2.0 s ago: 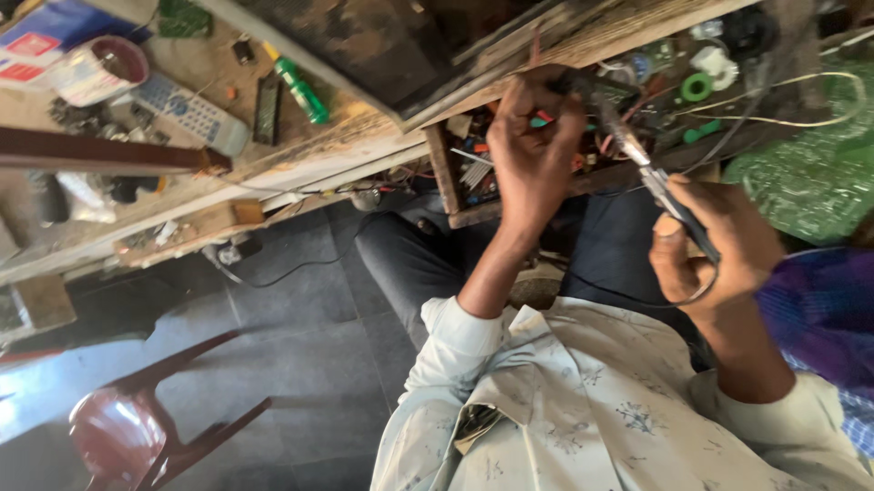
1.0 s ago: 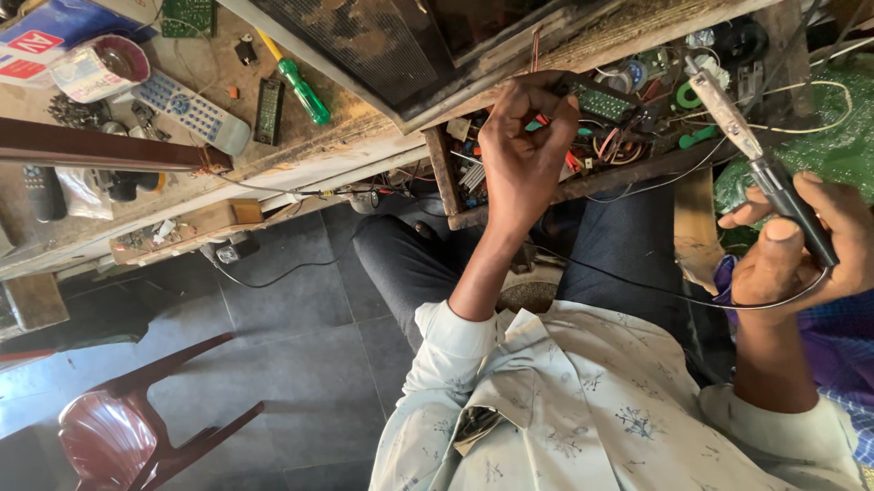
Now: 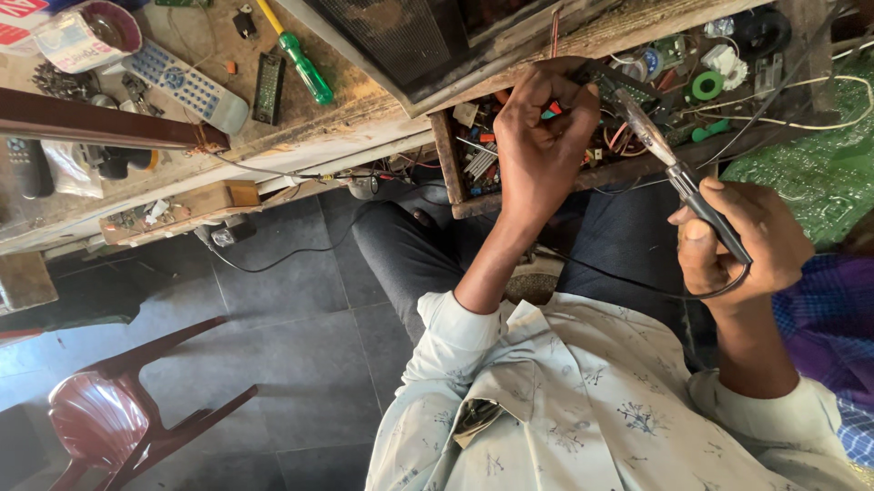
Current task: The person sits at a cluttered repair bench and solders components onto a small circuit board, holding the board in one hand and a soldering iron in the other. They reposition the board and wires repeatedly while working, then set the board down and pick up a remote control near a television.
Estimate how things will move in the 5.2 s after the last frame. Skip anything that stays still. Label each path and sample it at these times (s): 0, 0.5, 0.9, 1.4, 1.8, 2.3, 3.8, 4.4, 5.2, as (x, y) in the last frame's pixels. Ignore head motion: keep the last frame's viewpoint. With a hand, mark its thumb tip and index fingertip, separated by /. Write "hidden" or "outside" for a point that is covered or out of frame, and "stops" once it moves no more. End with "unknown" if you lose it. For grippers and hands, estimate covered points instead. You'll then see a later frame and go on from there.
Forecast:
soldering iron with black handle: (679, 173) (678, 172) (667, 170) (670, 172) (670, 173) (708, 179) (766, 24) (738, 30) (732, 39)
small green circuit board in black case: (621, 86) (622, 87) (618, 84) (618, 86) (617, 89) (614, 96) (643, 87) (635, 95) (628, 95)
left hand: (591, 89)/(583, 99) (592, 91)/(586, 99) (589, 91)/(580, 97) (588, 93)/(578, 92) (584, 91)/(580, 94) (584, 94)/(580, 88) (588, 80)/(582, 71) (588, 91)/(588, 82) (586, 97)/(587, 65)
right hand: (698, 211)/(706, 182) (695, 210)/(702, 183) (684, 207)/(694, 179) (689, 205)/(702, 174) (693, 208)/(705, 183) (725, 224)/(740, 198) (642, 122)/(710, 87) (635, 126)/(696, 90) (635, 125)/(690, 94)

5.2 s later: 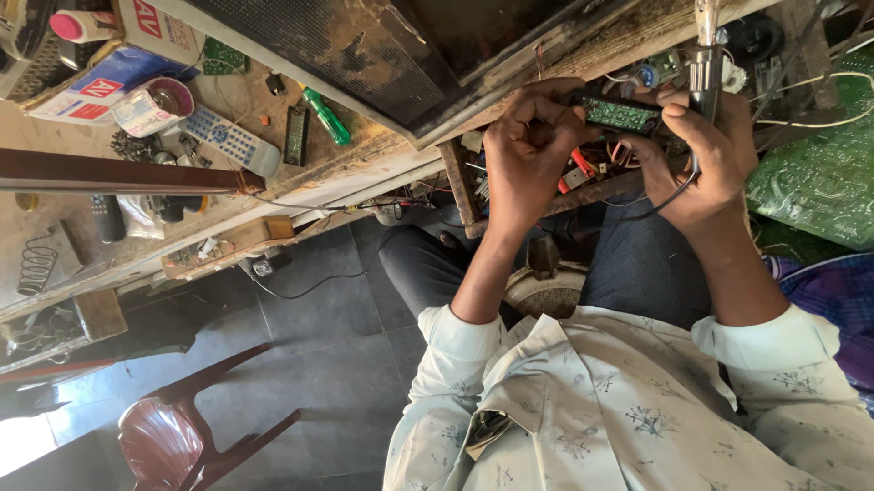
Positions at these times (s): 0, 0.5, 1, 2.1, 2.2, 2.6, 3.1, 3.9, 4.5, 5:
soldering iron with black handle: (706, 55) (718, 67) hidden (757, 114) (761, 149) (708, 189) (687, 186) (680, 187) (677, 187) (693, 190)
small green circuit board in black case: (616, 113) (621, 110) (637, 109) (628, 113) stops
left hand: (577, 119)/(576, 90) (577, 116)/(580, 110) (600, 122)/(590, 110) (585, 119)/(585, 101) (585, 118)/(584, 94) (586, 116)/(585, 104) (588, 122)/(585, 117) (593, 125)/(581, 97) stops
right hand: (628, 140)/(670, 108) (665, 142)/(686, 113) (653, 132)/(675, 107) (734, 193)/(773, 148) (764, 217)/(803, 168) (744, 240)/(757, 204) (713, 223)/(727, 196) (702, 222)/(717, 198) (699, 226)/(709, 195) (718, 235)/(734, 200)

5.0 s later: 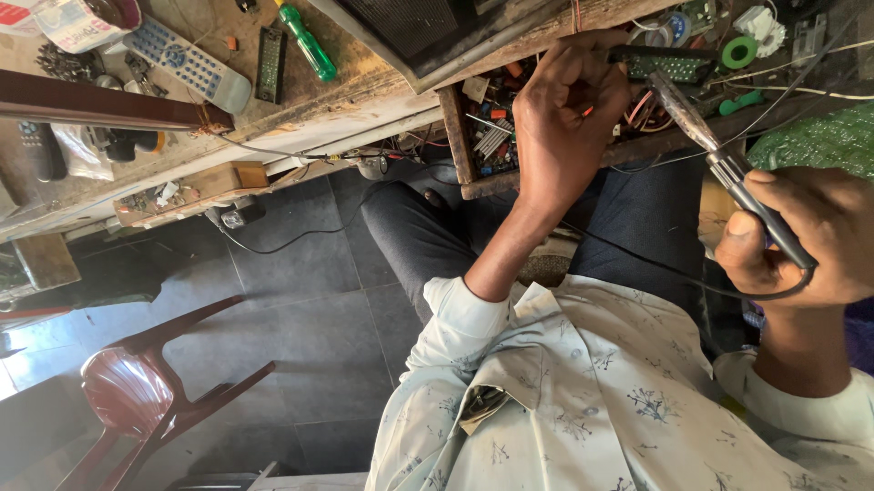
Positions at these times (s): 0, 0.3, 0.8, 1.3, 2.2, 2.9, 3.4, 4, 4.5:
soldering iron with black handle: (721, 160) (710, 154) (712, 150) (721, 141) (728, 147) (777, 146) (864, 121) (827, 23) (861, 16)
right hand: (740, 212)/(765, 174) (728, 204)/(751, 169) (735, 195)/(757, 161) (743, 186)/(767, 153) (755, 200)/(786, 162) (805, 218)/(823, 181) (840, 192)/(818, 179) (680, 95)/(760, 68) (695, 105)/(803, 58)

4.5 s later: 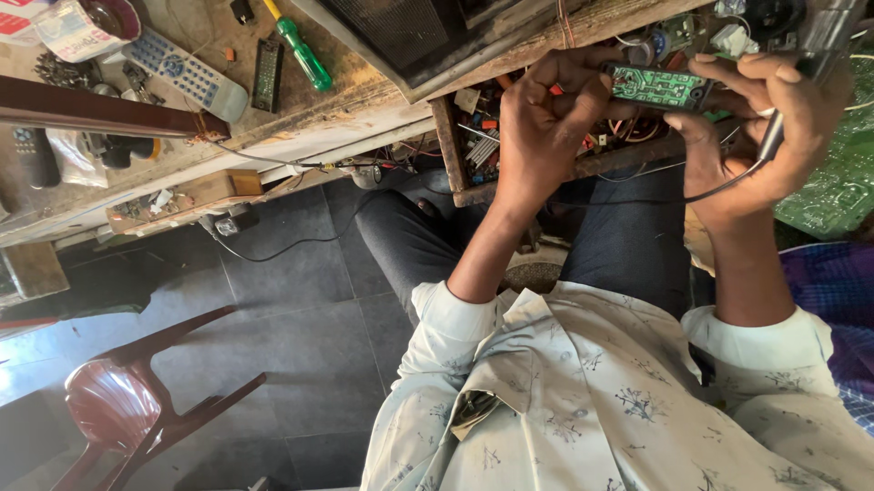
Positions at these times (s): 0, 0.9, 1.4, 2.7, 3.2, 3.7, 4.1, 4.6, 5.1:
soldering iron with black handle: (823, 34) (740, 91) (688, 173) hidden hidden hidden hidden hidden hidden
small green circuit board in black case: (655, 87) (624, 113) (576, 198) hidden hidden hidden hidden hidden hidden
grey power cord with plug: hidden hidden hidden hidden hidden hidden (724, 144) (679, 175) (638, 209)
left hand: (599, 83)/(606, 70) (582, 109)/(582, 83) (575, 224)/(573, 188) unknown
right hand: (675, 116)/(772, 72) (627, 148)/(694, 126) (607, 226)/(644, 212) (513, 231)/(494, 203) (507, 249)/(491, 224) (647, 221)/(651, 208) (660, 172)/(665, 158) (655, 198)/(652, 197) (593, 250)/(601, 228)

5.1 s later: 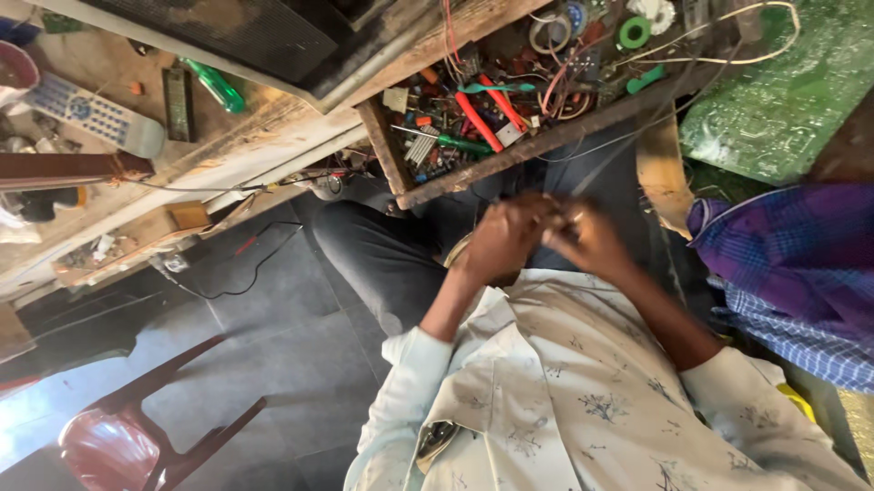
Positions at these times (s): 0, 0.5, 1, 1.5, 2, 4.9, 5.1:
grey power cord with plug: (590, 184) (558, 369) (570, 282) (607, 286) (608, 313) (360, 226) hidden
left hand: (565, 223)/(558, 208) (495, 268)/(491, 255) (519, 276)/(519, 267) (478, 255)/(479, 241) (558, 292)/(565, 290) (284, 151)/(268, 152) (238, 174)/(214, 173)
right hand: (553, 231)/(557, 208) (650, 385)/(632, 380) (712, 268)/(707, 213) (811, 379)/(728, 344) (678, 274)/(614, 245) unknown

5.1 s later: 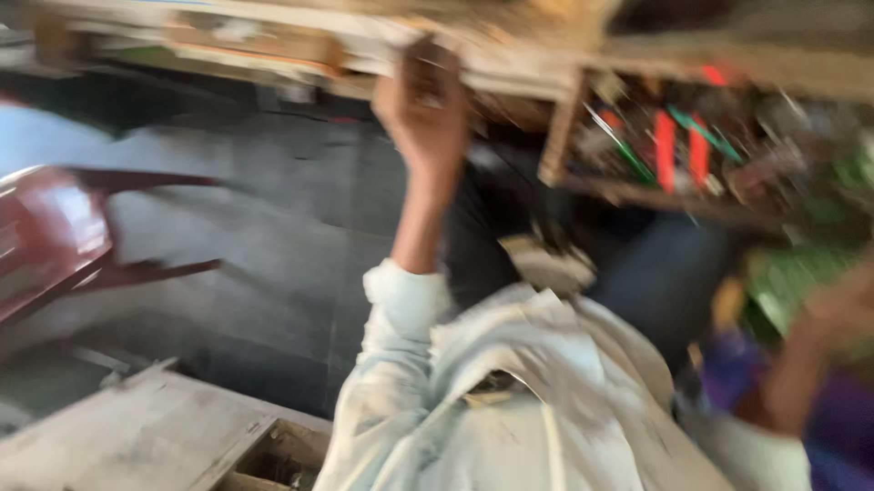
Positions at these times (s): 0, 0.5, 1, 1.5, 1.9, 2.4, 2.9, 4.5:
left hand: (451, 52)/(433, 35) (564, 195)/(549, 165) (536, 187)/(543, 149) (516, 162)/(527, 142) (522, 161)/(530, 142) (516, 189)/(518, 161) (554, 207)/(540, 170) (605, 171)/(589, 145)
right hand: (859, 240)/(862, 234) outside (682, 283)/(695, 265) (640, 234)/(650, 210) (650, 244)/(661, 222) (668, 277)/(676, 261) (742, 273)/(749, 260) unknown

